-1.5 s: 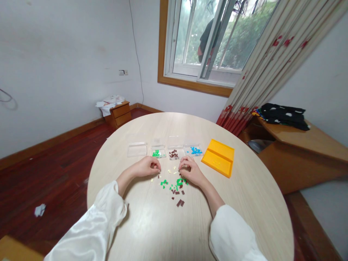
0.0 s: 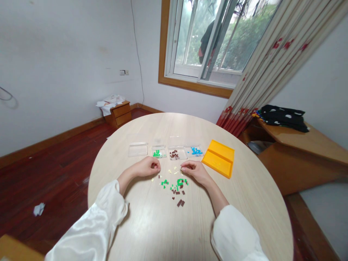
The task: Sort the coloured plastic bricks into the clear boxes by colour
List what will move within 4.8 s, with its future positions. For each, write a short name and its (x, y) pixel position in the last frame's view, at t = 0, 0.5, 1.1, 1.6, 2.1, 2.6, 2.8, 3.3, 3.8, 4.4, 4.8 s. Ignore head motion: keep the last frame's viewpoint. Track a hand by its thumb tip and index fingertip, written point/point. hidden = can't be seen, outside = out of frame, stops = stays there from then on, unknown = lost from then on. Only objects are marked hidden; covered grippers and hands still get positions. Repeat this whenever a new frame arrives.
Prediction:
small brown brick: (181, 167) (182, 167) (183, 162) (185, 160) (184, 160) hidden hidden hidden hidden hidden hidden
small brown brick: (159, 176) (159, 176) (159, 176) (159, 176) (159, 176) (159, 176) (159, 176) (159, 176) (168, 165) (182, 156) (183, 151)
left hand: (158, 170)/(159, 173) (158, 170)/(159, 173) (157, 170)/(159, 173) (157, 170)/(159, 173) (158, 171)/(158, 174) (158, 177)/(162, 176) (158, 177)/(161, 177) (158, 176)/(159, 179) (167, 167)/(168, 169) (168, 184)/(170, 182) (167, 184)/(168, 185)
right hand: (181, 169)/(181, 167) (181, 166)/(183, 169) (184, 162)/(183, 161) (185, 160)/(185, 160) (185, 160)/(185, 158) (187, 157)/(185, 152) (186, 158)/(183, 153) (185, 161)/(181, 156) (169, 168)/(166, 166) (183, 155)/(181, 158) (183, 154)/(181, 151)

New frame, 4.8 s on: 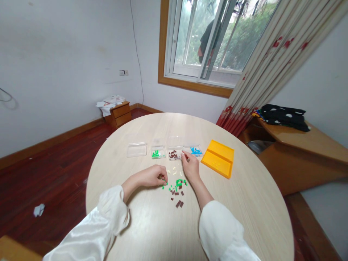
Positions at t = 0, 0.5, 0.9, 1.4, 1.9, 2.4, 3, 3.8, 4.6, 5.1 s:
small brown brick: (166, 183) (163, 160) (167, 163) (180, 156) (183, 151) hidden hidden hidden hidden hidden
small brown brick: (173, 193) (173, 193) (173, 193) (173, 193) (173, 193) (172, 192) (174, 187) (166, 163) (179, 157) (180, 157)
left hand: (166, 184)/(167, 185) (166, 160)/(163, 162) (169, 163)/(167, 165) (168, 162)/(165, 166) (170, 171)/(170, 173) (170, 195)/(172, 194) (174, 188)/(175, 190) (169, 163)/(168, 165) (167, 162)/(167, 166) (170, 166)/(169, 169)
right hand: (182, 154)/(180, 151) (166, 167)/(164, 162) (168, 165)/(164, 162) (181, 157)/(179, 157) (185, 155)/(181, 150) (184, 155)/(180, 152) (183, 156)/(178, 154) (167, 164)/(165, 164) (179, 158)/(178, 160) (181, 157)/(180, 158)

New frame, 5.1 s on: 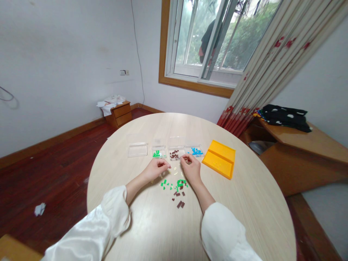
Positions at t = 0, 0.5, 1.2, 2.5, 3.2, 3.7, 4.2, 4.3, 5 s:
left hand: (171, 166)/(170, 170) (174, 175)/(172, 176) (175, 197)/(182, 194) (184, 204)/(182, 199) (184, 204)/(182, 199) (181, 197)/(181, 200) (176, 195)/(178, 199) (176, 195)/(177, 199) (175, 192)/(181, 195)
right hand: (182, 157)/(181, 158) (186, 155)/(185, 149) (187, 154)/(184, 149) (187, 153)/(183, 149) stops

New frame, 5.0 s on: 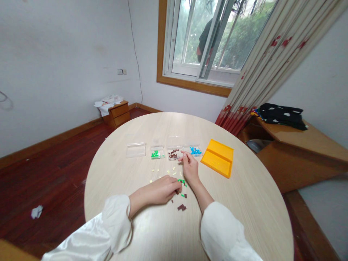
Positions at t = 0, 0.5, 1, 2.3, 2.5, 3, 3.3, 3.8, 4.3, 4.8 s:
flat brown brick: hidden hidden (163, 160) (159, 168) (159, 168) (159, 167) (160, 168) (160, 169) (163, 164) (176, 153)
flat brown brick: (179, 189) (171, 174) (164, 160) (154, 150) (155, 150) (156, 152) (157, 152) stops
left hand: (174, 192)/(180, 195) (175, 190)/(179, 192) (164, 162)/(164, 160) (155, 151)/(157, 150) (156, 152)/(157, 150) (156, 154)/(159, 152) stops
right hand: (184, 154)/(180, 151) (184, 154)/(180, 151) (169, 164)/(166, 160) (161, 171)/(156, 171) (161, 170)/(158, 171) (162, 169)/(160, 172) (159, 174)/(155, 171) (161, 170)/(158, 172) (164, 166)/(160, 168) (178, 158)/(173, 153)

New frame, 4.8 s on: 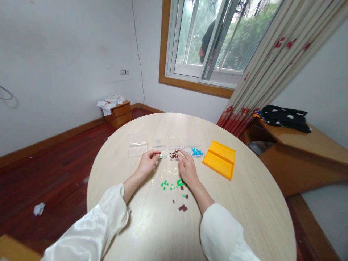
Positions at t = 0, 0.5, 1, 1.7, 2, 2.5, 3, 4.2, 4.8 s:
flat brown brick: (160, 154) (168, 160) (176, 155) hidden hidden hidden hidden hidden hidden
brown rectangular brick: hidden hidden hidden (181, 182) (182, 181) (182, 183) (183, 185) (180, 183) (174, 161)
left hand: (160, 155)/(162, 153) (169, 162)/(168, 162) (169, 160)/(166, 164) (176, 174)/(178, 176) (179, 179)/(185, 181) (182, 184)/(185, 186) (184, 186)/(186, 187) (181, 186)/(181, 183) (171, 160)/(171, 161)
right hand: (180, 158)/(175, 154) (170, 163)/(166, 159) (178, 157)/(176, 156) (186, 152)/(184, 149) (187, 152)/(184, 149) (187, 152)/(183, 150) (187, 152)/(183, 150) (187, 153)/(182, 150) (173, 163)/(167, 158)

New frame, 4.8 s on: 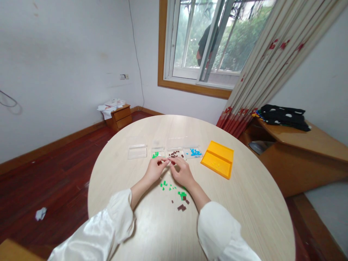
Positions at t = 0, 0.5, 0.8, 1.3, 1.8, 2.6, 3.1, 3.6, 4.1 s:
brown rectangular brick: (173, 162) (172, 159) (181, 154) stops
tiny brown brick: (185, 185) (185, 185) (185, 185) (185, 185) (185, 185) (180, 183) (180, 182) (180, 183) (183, 167)
left hand: (169, 161)/(170, 162) (165, 157)/(168, 160) (163, 156)/(167, 159) (180, 175)/(183, 176) (184, 184)/(187, 187) (180, 182)/(180, 185) (178, 182)/(179, 185) (168, 169)/(169, 171) (166, 169)/(165, 174)
right hand: (171, 164)/(166, 160) (173, 162)/(169, 161) (180, 157)/(178, 152) (189, 154)/(186, 150) (188, 154)/(184, 151) (188, 163)/(183, 161) (183, 180)/(179, 180) (181, 185)/(181, 187) (185, 169)/(185, 172)

